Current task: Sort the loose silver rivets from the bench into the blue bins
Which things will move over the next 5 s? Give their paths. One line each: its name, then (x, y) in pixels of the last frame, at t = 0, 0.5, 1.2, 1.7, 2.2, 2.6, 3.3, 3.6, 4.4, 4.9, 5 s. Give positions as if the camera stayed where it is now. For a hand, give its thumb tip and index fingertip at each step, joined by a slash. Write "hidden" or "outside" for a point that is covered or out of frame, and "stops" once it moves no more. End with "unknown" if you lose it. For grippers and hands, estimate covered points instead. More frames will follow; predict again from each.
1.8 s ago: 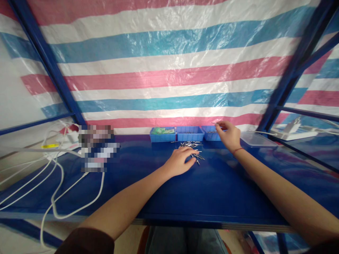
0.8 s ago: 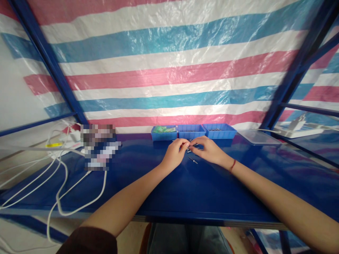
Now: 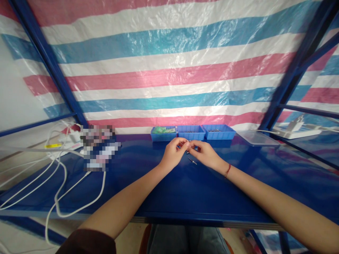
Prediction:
silver rivet: (189, 143) (189, 142) (189, 143) (199, 136) hidden hidden hidden hidden hidden hidden hidden
silver rivet: (193, 162) (193, 162) (193, 162) (193, 162) (192, 156) (191, 151) (188, 145) (188, 145) (187, 142) (201, 135) (208, 130)
left hand: (187, 144)/(188, 144) (186, 143)/(186, 142) (188, 146)/(189, 147) (189, 151)/(191, 144) (194, 163)/(196, 164) (190, 151)/(192, 151) (187, 144)/(186, 144) (187, 144)/(187, 144) (185, 144)/(185, 144) (187, 151)/(187, 142) (186, 153)/(186, 143)
right hand: (187, 148)/(188, 151) (190, 143)/(190, 144) (190, 143)/(190, 144) (201, 140)/(198, 139) (224, 130)/(223, 127) (194, 150)/(191, 150) (187, 151)/(186, 153) (187, 150)/(186, 153) (190, 144)/(191, 143) (200, 137)/(199, 138) (207, 132)/(207, 131)

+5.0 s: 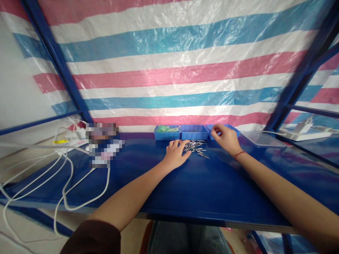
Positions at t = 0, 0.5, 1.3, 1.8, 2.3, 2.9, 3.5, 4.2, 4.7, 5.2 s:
silver rivet: hidden hidden (186, 140) (191, 141) (192, 141) (190, 136) (222, 131) hidden hidden hidden
left hand: (190, 152)/(190, 142) (190, 155)/(189, 147) (181, 141)/(182, 143) (189, 142)/(191, 144) (194, 144)/(193, 145) (192, 143)/(189, 140) (192, 149)/(192, 145) (182, 149)/(186, 148) (191, 149)/(193, 144) (191, 145)/(191, 144)
right hand: (212, 131)/(212, 131) (220, 133)/(217, 129) (194, 145)/(192, 143) (193, 142)/(191, 139) (194, 142)/(191, 141) (194, 140)/(193, 142) (224, 130)/(224, 132) (197, 146)/(194, 145) (192, 150)/(190, 154) (191, 148)/(189, 152)

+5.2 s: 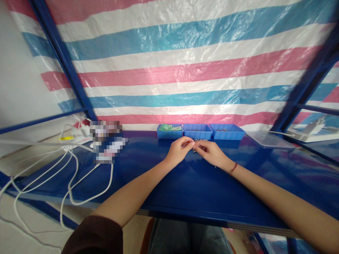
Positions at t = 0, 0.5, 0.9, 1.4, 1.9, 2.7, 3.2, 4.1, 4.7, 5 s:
silver rivet: (195, 143) (195, 142) (194, 140) (212, 130) hidden hidden hidden hidden hidden hidden
silver rivet: (216, 167) (216, 167) (216, 167) (216, 167) (208, 156) (195, 140) (197, 143) (194, 141) (199, 134) (224, 130)
left hand: (194, 144)/(194, 143) (194, 144)/(194, 142) (192, 142)/(192, 140) (199, 152)/(201, 141) (212, 170)/(216, 174) (195, 142)/(194, 139) (198, 146)/(197, 146) (195, 144)/(192, 143) (194, 143)/(190, 139) (194, 145)/(193, 144)
right hand: (194, 147)/(192, 151) (194, 147)/(194, 152) (196, 143)/(195, 142) (213, 129)/(213, 130) (219, 130)/(220, 128) (197, 141)/(194, 141) (197, 142)/(196, 142) (197, 143)/(195, 142) (202, 137)/(202, 140) (226, 129)/(224, 132)

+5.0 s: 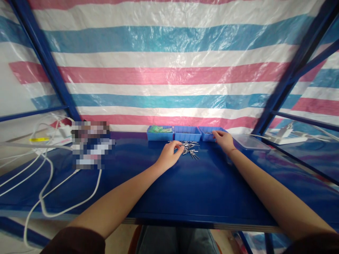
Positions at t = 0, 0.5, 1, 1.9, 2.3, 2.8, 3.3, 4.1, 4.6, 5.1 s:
left hand: (183, 147)/(183, 146) (176, 149)/(176, 148) (180, 148)/(180, 147) (182, 144)/(182, 144) (181, 143)/(182, 142) (180, 144)/(181, 144) (183, 146)/(184, 147) (182, 151)/(186, 148) (177, 149)/(177, 152) (178, 145)/(180, 148)
right hand: (214, 131)/(212, 135) (208, 135)/(206, 134) (186, 149)/(182, 146) (182, 148)/(180, 150) (183, 147)/(183, 147) (185, 144)/(185, 143) (186, 144)/(186, 144) (217, 133)/(213, 128) (200, 140)/(195, 137) (185, 147)/(183, 144)

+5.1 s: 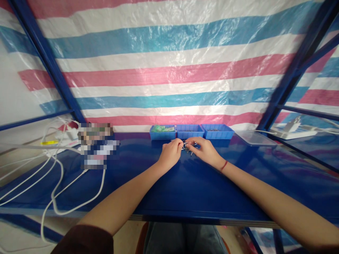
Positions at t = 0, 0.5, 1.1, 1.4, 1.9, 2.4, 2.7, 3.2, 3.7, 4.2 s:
silver rivet: (184, 144) (186, 142) (187, 140) (188, 140) (190, 139) hidden hidden hidden hidden hidden
left hand: (181, 144)/(183, 146) (184, 141)/(183, 140) (185, 141)/(186, 140) (185, 141)/(185, 140) (187, 144)/(188, 144) (184, 151)/(184, 151) (181, 148)/(182, 149) (187, 146)/(188, 147) (187, 145)/(190, 147) (186, 145)/(186, 143)
right hand: (188, 145)/(186, 143) (187, 146)/(186, 151) (188, 144)/(186, 144) (190, 142)/(189, 141) (196, 135)/(195, 138) (213, 131)/(213, 126) (200, 139)/(198, 139) (188, 143)/(186, 143) stops

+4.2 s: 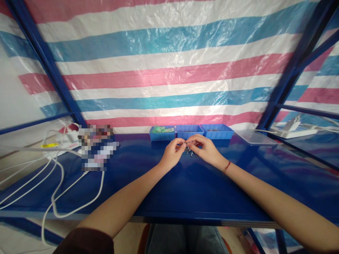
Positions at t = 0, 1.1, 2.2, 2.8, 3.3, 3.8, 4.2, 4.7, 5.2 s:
silver rivet: (186, 142) (217, 129) hidden hidden hidden hidden hidden hidden hidden
silver rivet: hidden hidden (186, 143) (186, 143) (188, 142) (218, 127) hidden hidden hidden
left hand: (185, 145)/(185, 144) (190, 156)/(192, 155) (186, 146)/(185, 144) (185, 146)/(184, 144) (186, 145)/(186, 143) (190, 156)/(191, 150) (184, 152)/(188, 154) (185, 147)/(186, 143) (185, 143)/(186, 142)
right hand: (188, 144)/(187, 144) (220, 130)/(217, 128) (187, 144)/(186, 145) (188, 145)/(187, 145) (187, 145)/(184, 146) (218, 128)/(218, 128) (219, 130)/(217, 127) (188, 150)/(186, 152) (185, 148)/(184, 151)

